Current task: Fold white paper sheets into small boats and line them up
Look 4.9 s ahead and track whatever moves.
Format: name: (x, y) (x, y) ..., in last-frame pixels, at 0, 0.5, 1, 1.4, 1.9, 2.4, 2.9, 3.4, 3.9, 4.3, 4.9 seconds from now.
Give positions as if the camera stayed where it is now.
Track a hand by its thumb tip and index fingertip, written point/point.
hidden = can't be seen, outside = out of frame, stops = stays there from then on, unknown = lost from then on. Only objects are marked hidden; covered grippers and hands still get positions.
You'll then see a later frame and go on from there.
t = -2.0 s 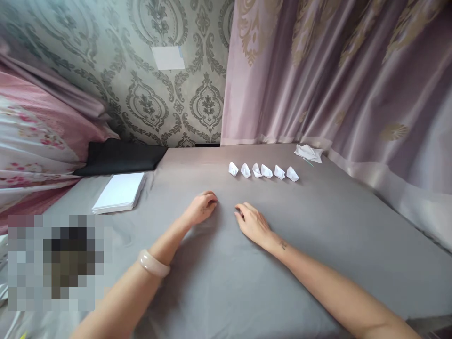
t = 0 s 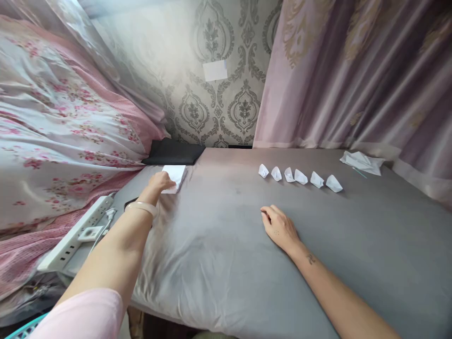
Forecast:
white paper sheet: (174, 175) (172, 174) (169, 174) (166, 164) (225, 184) (248, 197) (247, 198) (231, 186) (215, 188) stops
white paper sheet: hidden hidden hidden hidden hidden (247, 201) (245, 204) (247, 202) (269, 211) (267, 211) (264, 208)
left hand: (174, 185)/(171, 184) (174, 183)/(172, 183) (168, 178)/(167, 181) (168, 175)/(167, 175) (221, 191)/(220, 193) (241, 203)/(238, 206) (244, 200)/(240, 205) (226, 192)/(225, 191) (214, 201)/(213, 204) (245, 222)/(262, 210) (253, 221)/(265, 216)
right hand: (265, 213)/(260, 212) (264, 213)/(261, 211) (264, 213)/(261, 211) (264, 213)/(261, 211) (257, 205)/(255, 209) (250, 195)/(251, 208) (249, 199)/(247, 209) (257, 208)/(256, 213) (284, 221)/(283, 203) (283, 219)/(277, 214) (282, 229)/(268, 212)

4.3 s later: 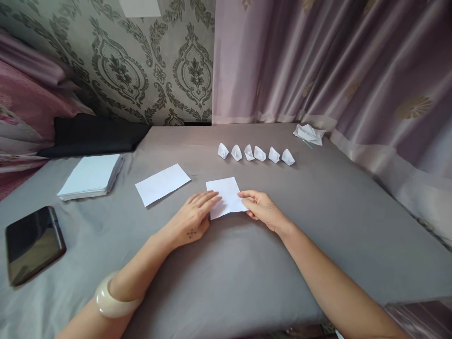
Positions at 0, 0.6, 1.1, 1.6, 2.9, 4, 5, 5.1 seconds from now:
left hand: (202, 214)/(221, 197) (212, 211)/(224, 202) (215, 216)/(218, 213) (213, 196)/(208, 207) (211, 194)/(207, 205) (213, 208)/(222, 204) (221, 200)/(225, 190) (220, 198)/(231, 191)
right hand: (242, 202)/(237, 197) (242, 213)/(226, 198) (244, 212)/(230, 209) (235, 193)/(238, 206) (237, 191)/(240, 199) (228, 198)/(226, 196) (241, 207)/(233, 194) (241, 205)/(233, 193)

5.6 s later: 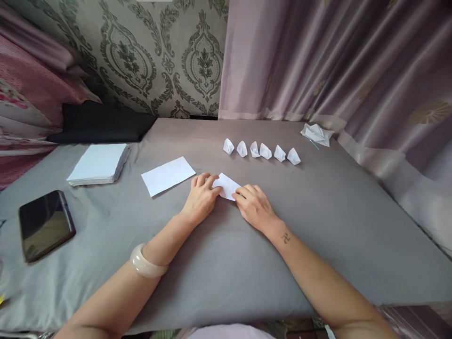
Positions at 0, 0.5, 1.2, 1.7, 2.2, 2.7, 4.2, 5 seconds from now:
left hand: (217, 191)/(222, 191) (222, 196)/(222, 198) (221, 195)/(221, 197) (220, 195)/(212, 181) (220, 198)/(216, 183) (213, 203)/(215, 205) (218, 193)/(214, 198) (214, 207)/(224, 197)
right hand: (239, 199)/(232, 200) (234, 195)/(232, 198) (235, 191)/(238, 197) (238, 194)/(242, 193) (227, 203)/(223, 202) (228, 200)/(222, 196) (229, 196)/(229, 202) (229, 196)/(222, 193)

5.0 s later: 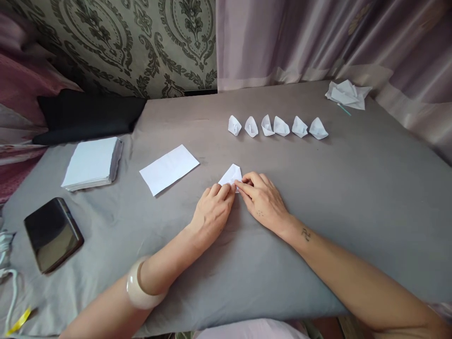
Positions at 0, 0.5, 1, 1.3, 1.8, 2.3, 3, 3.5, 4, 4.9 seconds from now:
left hand: (225, 202)/(235, 189) (239, 203)/(235, 184) (239, 203)/(234, 184) (239, 203)/(235, 185) (238, 201)/(232, 185) (237, 200)/(230, 194) (239, 203)/(234, 191) stops
right hand: (241, 189)/(232, 185) (243, 189)/(233, 185) (247, 192)/(238, 191) (248, 193)/(236, 191) (248, 192)/(236, 184) (244, 190)/(235, 187) (247, 189)/(235, 185) (256, 190)/(236, 185) (254, 190)/(235, 183) (234, 179)/(233, 184)

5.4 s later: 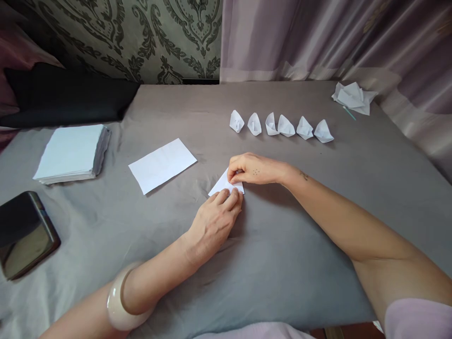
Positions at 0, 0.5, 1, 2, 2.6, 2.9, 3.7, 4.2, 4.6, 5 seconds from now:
white paper sheet: (226, 185) (225, 185) (224, 185) (225, 182) (229, 183) (226, 180) (225, 184) (244, 182) (241, 182) (241, 185)
left hand: (234, 210)/(242, 197) (233, 210)/(243, 195) (232, 210)/(241, 198) (253, 220)/(246, 195) (220, 189)/(215, 184) (234, 206)/(242, 194) (254, 214)/(246, 207) (242, 194)/(240, 197) (244, 195)/(242, 171) (243, 195)/(236, 177)
right hand: (234, 180)/(232, 185) (235, 179)/(232, 185) (234, 180)/(231, 183) (247, 197)/(230, 190) (238, 183)/(233, 188) (238, 181)/(231, 167) (236, 178)/(232, 172) (254, 181)/(248, 175) (254, 182)/(246, 176) (255, 182)/(249, 184)

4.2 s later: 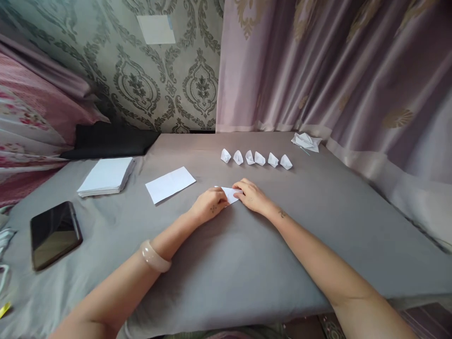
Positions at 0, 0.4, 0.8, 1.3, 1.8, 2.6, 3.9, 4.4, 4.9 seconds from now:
left hand: (228, 203)/(227, 206) (230, 204)/(229, 187) (230, 205)/(224, 191) (230, 205)/(225, 191) (229, 205)/(227, 190) (229, 205)/(228, 190) (228, 204)/(228, 201) stops

